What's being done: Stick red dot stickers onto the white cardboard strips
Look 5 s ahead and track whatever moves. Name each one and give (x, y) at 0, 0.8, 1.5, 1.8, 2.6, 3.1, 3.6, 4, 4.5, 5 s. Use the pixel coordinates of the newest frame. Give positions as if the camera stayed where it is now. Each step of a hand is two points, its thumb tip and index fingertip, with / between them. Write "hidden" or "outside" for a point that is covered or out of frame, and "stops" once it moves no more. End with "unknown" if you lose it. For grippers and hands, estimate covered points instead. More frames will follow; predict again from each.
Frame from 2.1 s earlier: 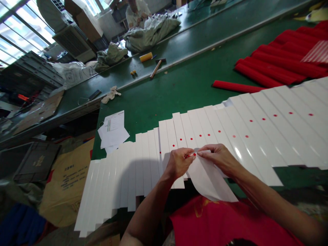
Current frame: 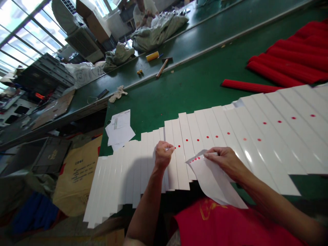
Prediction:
nearly empty white sticker sheet: (215, 180) (213, 182) (218, 190) (221, 200) (185, 215) (159, 209) (162, 199) (164, 195) (162, 194) (165, 192)
red dot sticker: hidden hidden hidden hidden hidden hidden hidden hidden (151, 170) (145, 163)
left hand: (174, 148)/(174, 149) (168, 148)/(168, 148) (168, 181)/(162, 172) (131, 226)/(132, 218) (164, 192)/(162, 176) (145, 186)/(139, 169) (150, 176)/(150, 173) (152, 172)/(153, 171) (151, 170)/(151, 171) (145, 164)/(145, 164)
right hand: (204, 154)/(206, 160) (201, 156)/(204, 162) (204, 160)/(207, 162) (201, 168)/(203, 164) (169, 185)/(174, 184) (149, 183)/(156, 184) (151, 175)/(158, 180) (154, 171)/(160, 176) (152, 171)/(160, 176) (158, 170)/(164, 175)

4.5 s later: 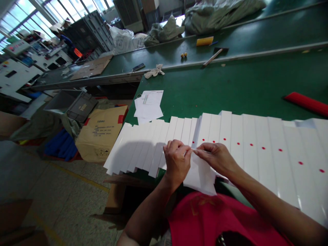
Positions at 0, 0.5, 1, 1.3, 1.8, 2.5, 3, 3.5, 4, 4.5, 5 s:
nearly empty white sticker sheet: (200, 174) (198, 174) (199, 175) (200, 172) (200, 167) (198, 168) (198, 167) (196, 167) (194, 161) (194, 156) (190, 162)
red dot sticker: (191, 150) (178, 142) (185, 141) stops
red dot sticker: hidden hidden hidden hidden (190, 147) (177, 142) stops
left hand: (191, 150)/(191, 151) (176, 143)/(176, 143) (184, 141)/(184, 142) (183, 142)/(182, 141) (190, 148)/(190, 147) (175, 142)/(176, 142) (178, 141)/(179, 142) (187, 149)/(188, 147) (186, 148)/(190, 140) (185, 145)/(187, 136) (182, 144)/(185, 136)
right hand: (195, 150)/(199, 159) (195, 152)/(199, 160) (197, 157)/(201, 164) (198, 153)/(203, 160) (197, 147)/(201, 154) (197, 147)/(201, 155) (197, 147)/(201, 154) (196, 147)/(199, 154) (196, 145)/(193, 145) (190, 149)/(189, 150) (191, 148)/(194, 154)

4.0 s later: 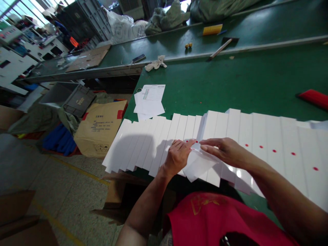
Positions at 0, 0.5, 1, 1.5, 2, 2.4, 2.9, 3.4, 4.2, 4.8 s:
nearly empty white sticker sheet: (198, 164) (199, 159) (195, 165) (194, 171) (193, 173) (192, 172) stops
red dot sticker: hidden hidden hidden (195, 148) (176, 141) (172, 139) stops
red dot sticker: hidden hidden hidden hidden (189, 149) (189, 149) (189, 149) (189, 148) (189, 149) (165, 138)
left hand: (190, 149)/(195, 141) (190, 147)/(193, 137) (186, 145)/(190, 137) (194, 149)/(194, 148) (174, 141)/(175, 141) (170, 139)/(170, 139) (170, 138)/(167, 135) (189, 150)/(190, 148) (188, 149)/(187, 150) (163, 138)/(164, 138)
right hand: (201, 147)/(198, 146) (195, 151)/(194, 152) (196, 149)/(198, 156) (196, 150)/(198, 158) (195, 153)/(198, 160) stops

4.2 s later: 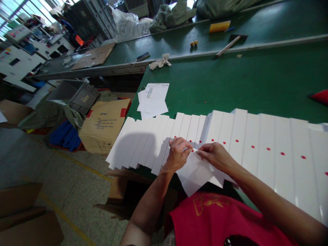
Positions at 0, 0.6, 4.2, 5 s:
nearly empty white sticker sheet: (195, 173) (194, 171) outside outside
full sheet of red dot stickers: hidden hidden outside (228, 167)
red dot sticker: (193, 149) (168, 137) hidden (164, 144)
left hand: (192, 148)/(191, 149) (166, 137)/(167, 137) unknown

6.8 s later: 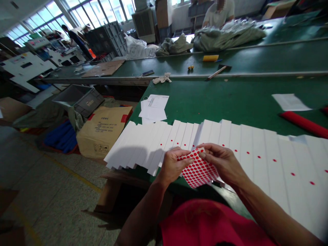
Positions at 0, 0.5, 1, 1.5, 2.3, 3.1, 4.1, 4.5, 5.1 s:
full sheet of red dot stickers: (198, 168) (200, 174) (199, 166) (208, 168) (197, 169) (189, 163) (185, 169) (184, 168) (182, 169)
red dot sticker: hidden hidden hidden (190, 155) (158, 144) hidden (154, 144) stops
left hand: (195, 159)/(193, 154) (189, 156)/(186, 146) (187, 153)/(189, 154) (190, 154)/(190, 158) (156, 144)/(157, 145) (168, 146)/(169, 146) (145, 142)/(145, 142) (147, 141)/(147, 142) (153, 141)/(153, 140)
right hand: (200, 155)/(198, 149) (199, 154)/(198, 154) (197, 155)/(194, 157) (193, 158)/(191, 156) (190, 157)/(188, 157) (188, 156)/(184, 155) (183, 158)/(180, 157) (182, 157)/(179, 157) (180, 154)/(179, 154)

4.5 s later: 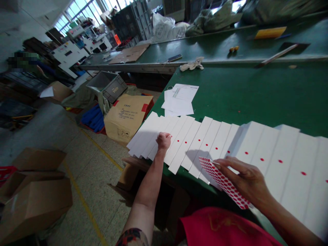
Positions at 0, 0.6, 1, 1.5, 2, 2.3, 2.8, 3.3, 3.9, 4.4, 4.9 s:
full sheet of red dot stickers: (223, 182) (221, 182) (220, 184) (218, 184) (215, 183) (214, 182) (214, 181) (208, 177) (206, 171) stops
red dot sticker: hidden hidden hidden hidden (206, 156) (167, 134) (164, 136) stops
left hand: (169, 136)/(170, 136) (178, 137)/(177, 136) (212, 162)/(212, 156) (212, 160)/(211, 158) (205, 154)/(205, 154) (168, 134)/(169, 134) (163, 139)/(164, 139) (197, 165)/(194, 147) (203, 166)/(203, 153) (199, 158)/(199, 152) (202, 157)/(201, 158)
right hand: (220, 167)/(216, 166) (218, 163)/(216, 162) (218, 163)/(216, 161) (217, 162)/(217, 165) (214, 161)/(215, 164) (214, 160)/(214, 163) (213, 159)/(214, 163) (213, 156)/(213, 159) (208, 161)/(206, 158) (207, 159)/(205, 165) (204, 159)/(205, 165)

